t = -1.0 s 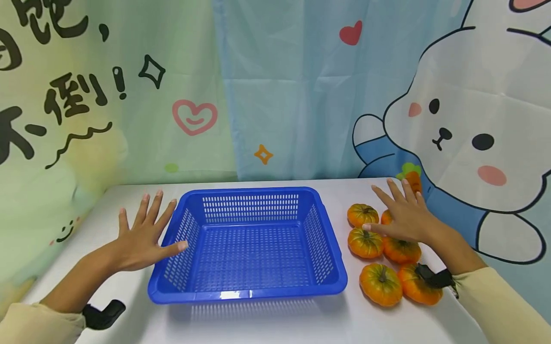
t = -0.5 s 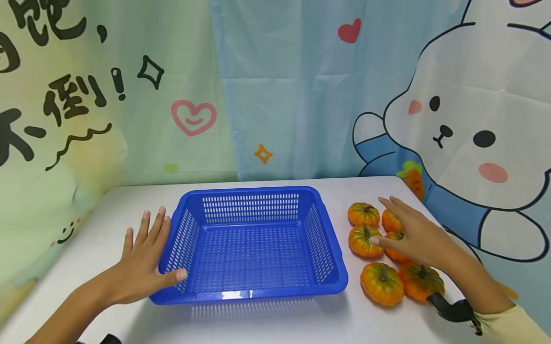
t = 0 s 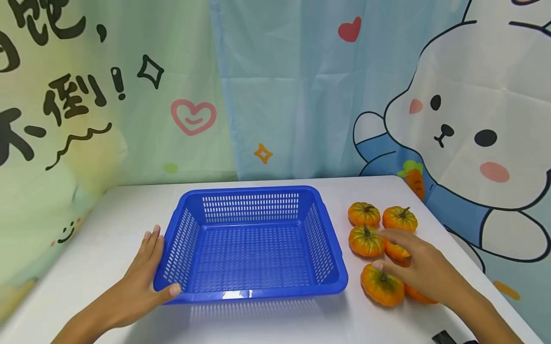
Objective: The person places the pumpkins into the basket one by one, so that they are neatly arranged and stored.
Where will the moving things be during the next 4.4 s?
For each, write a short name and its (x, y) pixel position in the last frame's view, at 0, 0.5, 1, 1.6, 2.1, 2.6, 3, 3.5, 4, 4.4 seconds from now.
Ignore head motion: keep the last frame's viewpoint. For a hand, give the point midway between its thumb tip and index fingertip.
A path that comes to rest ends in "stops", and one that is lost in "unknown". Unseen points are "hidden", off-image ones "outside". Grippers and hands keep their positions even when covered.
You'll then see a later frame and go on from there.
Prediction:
small orange pumpkin: (382, 285) (379, 284) (372, 286) (369, 284) (370, 259) (364, 239) (349, 227) (318, 228) (286, 221) (262, 228)
right hand: (378, 247) (374, 266) (368, 269) (364, 267) (370, 243) (367, 224) (355, 213) (323, 213) (290, 208) (265, 216)

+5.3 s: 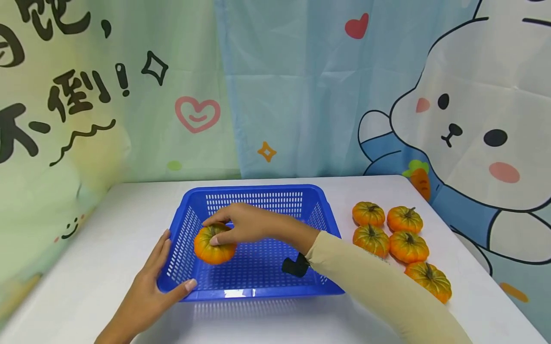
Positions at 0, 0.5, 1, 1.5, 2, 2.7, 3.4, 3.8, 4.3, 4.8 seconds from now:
small orange pumpkin: (215, 245) (202, 263) (203, 273) stops
right hand: (216, 234) (201, 255) (201, 269) (206, 270) (202, 265) (216, 246) (241, 208) (268, 207) (297, 210) (324, 214)

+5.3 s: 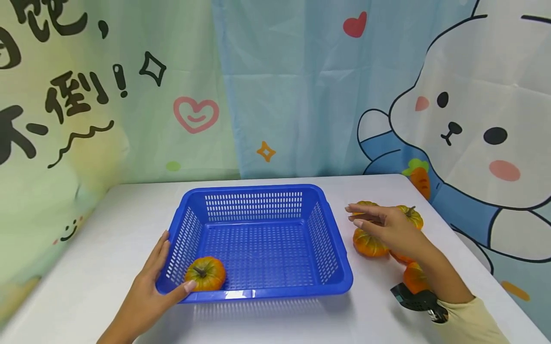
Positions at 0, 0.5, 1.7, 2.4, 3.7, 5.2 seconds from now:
small orange pumpkin: (370, 243) (370, 243) (363, 240) (363, 248) (359, 229) (311, 207)
right hand: (354, 213) (375, 211) (364, 224) (363, 232) (365, 215) (321, 194)

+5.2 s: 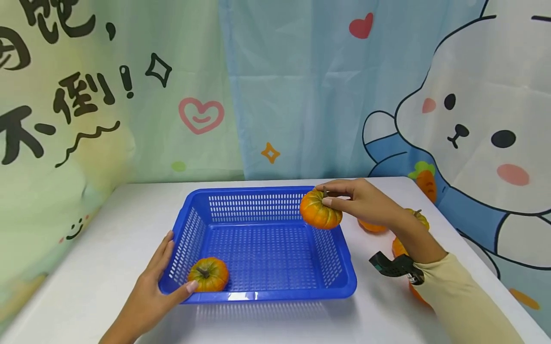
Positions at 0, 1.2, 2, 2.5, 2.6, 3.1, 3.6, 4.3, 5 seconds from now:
small orange pumpkin: (320, 209) (277, 225) (257, 246) (250, 257) (249, 259) (250, 269) (257, 275) (250, 275) (248, 273)
right hand: (325, 196) (280, 212) (258, 235) (250, 245) (249, 246) (250, 257) (260, 261) (261, 260) (263, 253)

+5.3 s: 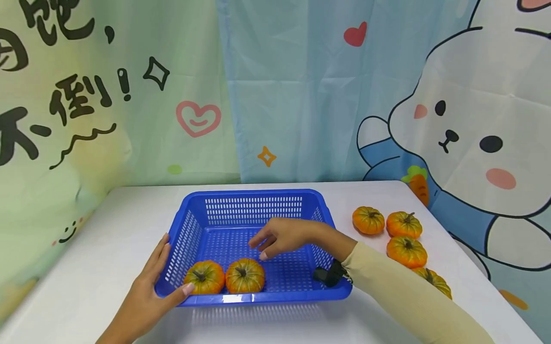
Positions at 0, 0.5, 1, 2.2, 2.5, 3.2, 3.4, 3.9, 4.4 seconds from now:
right hand: (262, 251) (268, 240) (286, 227) (347, 241) (360, 246) (412, 261) (423, 260) (436, 260) (432, 262)

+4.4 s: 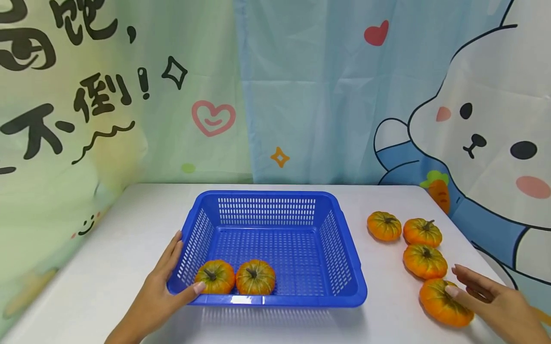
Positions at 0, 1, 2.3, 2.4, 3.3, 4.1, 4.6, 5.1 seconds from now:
small orange pumpkin: (446, 302) (441, 301) (411, 274) (407, 271) (377, 243) (346, 230) (331, 225) (309, 228)
right hand: (452, 274) (442, 281) (413, 256) (408, 252) (385, 226) (343, 214) (328, 209) (306, 213)

